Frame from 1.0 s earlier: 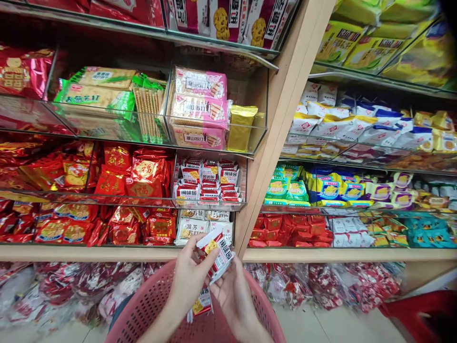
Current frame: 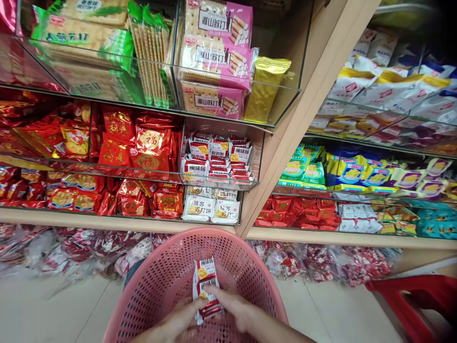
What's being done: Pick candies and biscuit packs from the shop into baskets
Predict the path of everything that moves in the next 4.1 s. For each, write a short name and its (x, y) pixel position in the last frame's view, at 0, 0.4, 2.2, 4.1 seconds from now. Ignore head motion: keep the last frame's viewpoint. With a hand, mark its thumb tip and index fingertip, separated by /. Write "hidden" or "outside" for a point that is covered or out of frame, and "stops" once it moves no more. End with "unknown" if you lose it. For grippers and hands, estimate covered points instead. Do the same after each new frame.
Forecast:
bunch of red-and-white biscuit packs: (208, 298) (205, 289) (203, 265) (207, 265)
red-and-white biscuit pack: (205, 271) (205, 271) (203, 246) (206, 245)
left hand: (210, 298)/(210, 301) (210, 286)/(209, 286) (205, 246)/(210, 253) (210, 145)/(209, 153)

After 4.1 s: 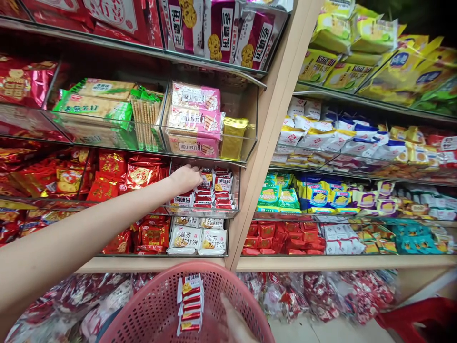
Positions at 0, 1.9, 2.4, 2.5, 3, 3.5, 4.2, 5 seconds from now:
bunch of red-and-white biscuit packs: hidden (224, 187) (224, 187) (224, 187) (223, 188) (220, 191) (189, 315) outside
left hand: (196, 179)/(195, 186) (221, 194)/(223, 179) (221, 197)/(224, 180) (222, 197)/(224, 180) (224, 197)/(223, 179) (218, 209)/(218, 193) outside/(201, 318) outside/(195, 333)

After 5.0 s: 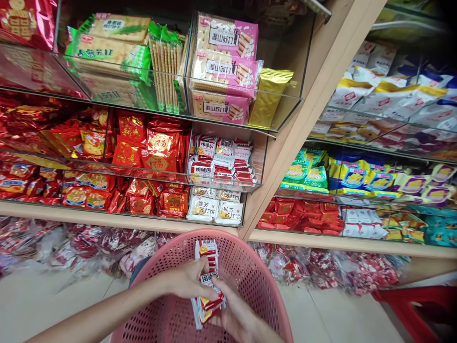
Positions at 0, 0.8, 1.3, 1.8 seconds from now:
bunch of red-and-white biscuit packs: (208, 299) (205, 290) (205, 296) (208, 291)
left hand: (216, 303)/(214, 281) (209, 287)/(213, 272) (209, 251)/(209, 234) (211, 251)/(215, 238)
right hand: (214, 278)/(204, 277) (208, 298)/(207, 274) (207, 301)/(208, 275) (208, 293)/(211, 274)

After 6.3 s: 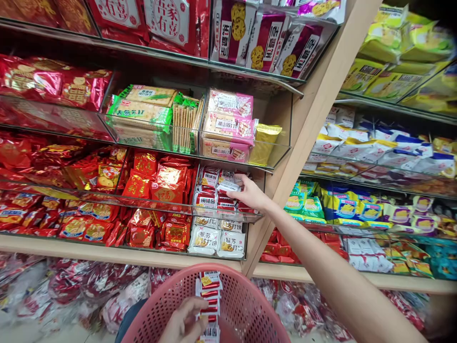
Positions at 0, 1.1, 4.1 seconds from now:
red-and-white biscuit pack: (228, 186) (208, 258) (213, 330)
left hand: (209, 312)/(212, 307) (208, 257)/(209, 240) unknown
right hand: (227, 194)/(233, 177) (219, 249)/(204, 249) (215, 332)/(215, 284)

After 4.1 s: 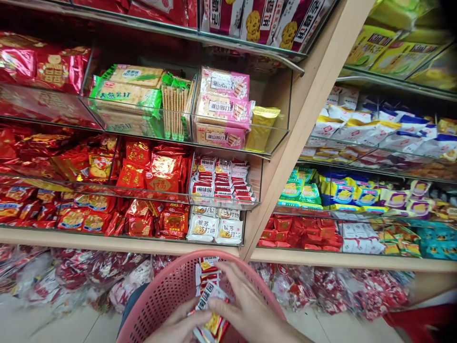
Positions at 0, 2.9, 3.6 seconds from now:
red-and-white biscuit pack: (210, 310) (200, 311) (210, 317)
red-and-white biscuit pack: hidden (208, 170) (235, 272)
right hand: (212, 311)/(212, 268) (216, 170)/(210, 162) (240, 273)/(243, 260)

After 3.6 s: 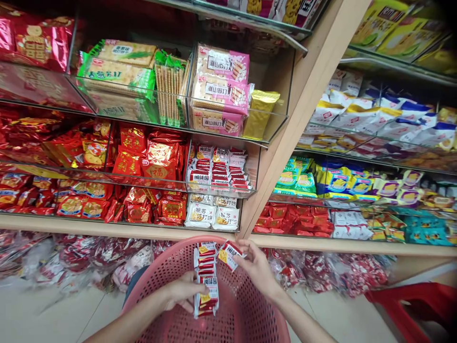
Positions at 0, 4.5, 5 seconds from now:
red-and-white biscuit pack: (207, 293) (204, 277) (204, 277)
right hand: (235, 255)/(238, 244) (233, 161)/(227, 159) (236, 155)/(233, 155)

